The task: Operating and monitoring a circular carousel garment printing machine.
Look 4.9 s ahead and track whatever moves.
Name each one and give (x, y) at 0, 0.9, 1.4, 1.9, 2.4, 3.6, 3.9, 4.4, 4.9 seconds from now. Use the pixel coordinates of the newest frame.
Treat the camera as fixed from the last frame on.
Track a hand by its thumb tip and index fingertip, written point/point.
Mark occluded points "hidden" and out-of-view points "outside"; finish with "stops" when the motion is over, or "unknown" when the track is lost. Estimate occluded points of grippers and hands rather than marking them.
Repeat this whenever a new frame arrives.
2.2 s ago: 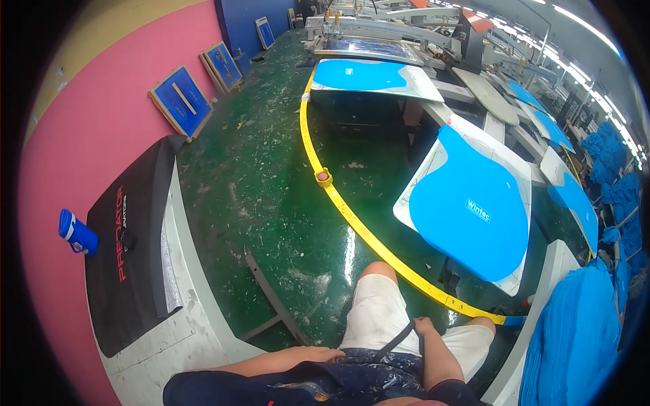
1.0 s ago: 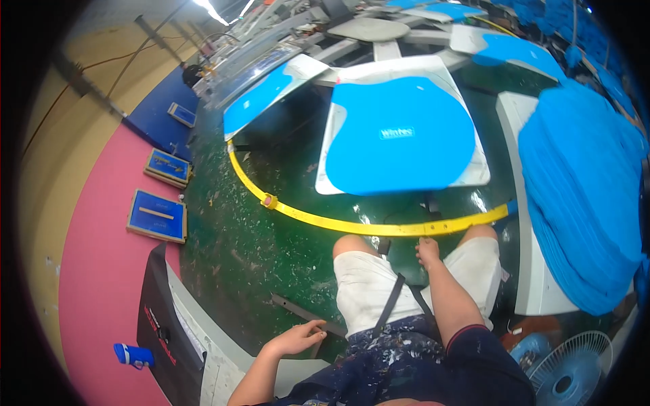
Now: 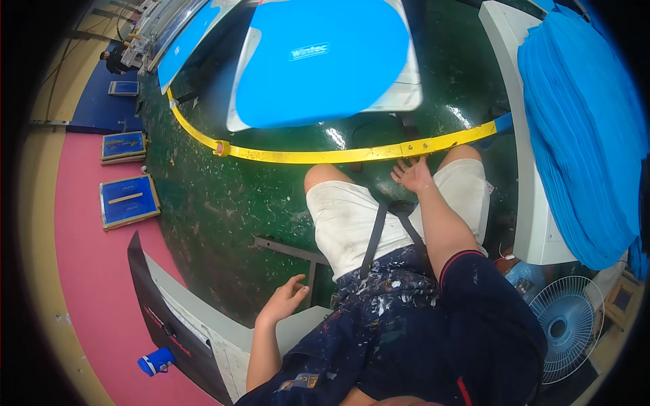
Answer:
left hand: (306, 289)/(302, 277) (306, 307)/(306, 286) stops
right hand: (426, 150)/(405, 153) (393, 192)/(396, 192) (392, 189)/(395, 186) stops

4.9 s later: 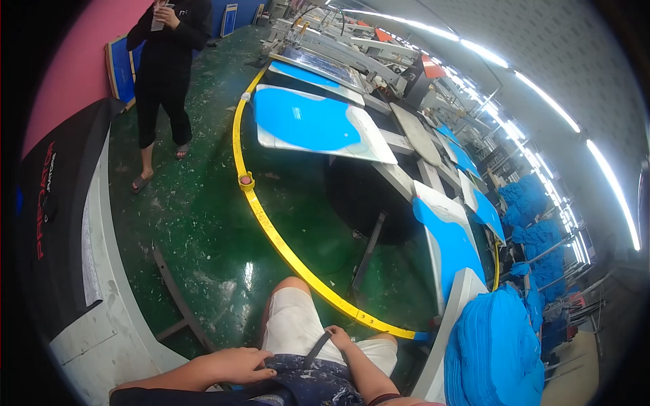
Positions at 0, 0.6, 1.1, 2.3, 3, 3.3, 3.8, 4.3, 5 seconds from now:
left hand: (276, 374)/(271, 357) (275, 372)/(267, 357) (274, 373)/(268, 358) (273, 373)/(266, 354) (273, 375)/(267, 354) (274, 375)/(268, 355) (279, 345)/(287, 338) (362, 401)/(362, 394) outside

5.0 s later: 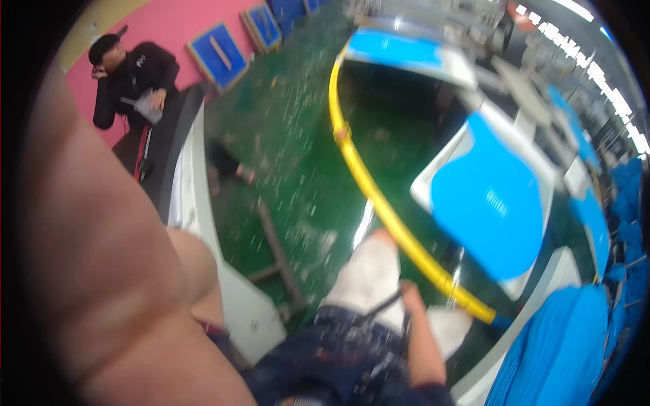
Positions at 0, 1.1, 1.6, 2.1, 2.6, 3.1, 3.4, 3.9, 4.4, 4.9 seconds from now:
right hand: (411, 288)/(407, 286) (397, 288)/(394, 289) (403, 293)/(400, 291) (401, 295)/(401, 293) (407, 295)/(408, 295) stops

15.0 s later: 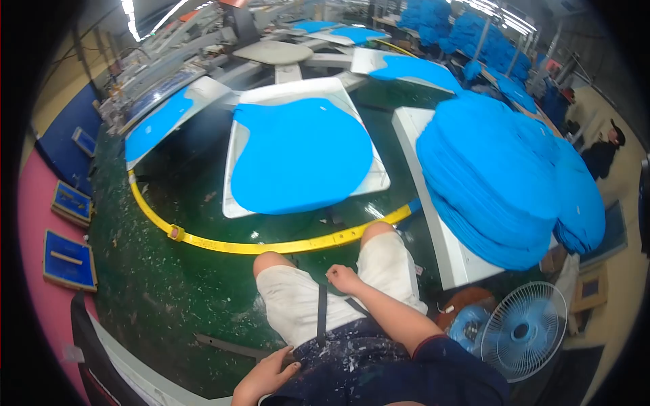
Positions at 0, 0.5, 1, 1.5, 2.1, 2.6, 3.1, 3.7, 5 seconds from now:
left hand: (298, 364)/(290, 349) (300, 350)/(302, 332) (294, 346)/(298, 331) (272, 349)/(270, 334) (299, 394)/(324, 367) unknown
right hand: (328, 273)/(330, 274) (326, 282)/(330, 281) (330, 282)/(333, 281) (328, 284)/(335, 283) (321, 281)/(324, 281) (327, 282)/(329, 283) (323, 276)/(327, 275) (314, 151)/(317, 147) (319, 283)/(323, 281)

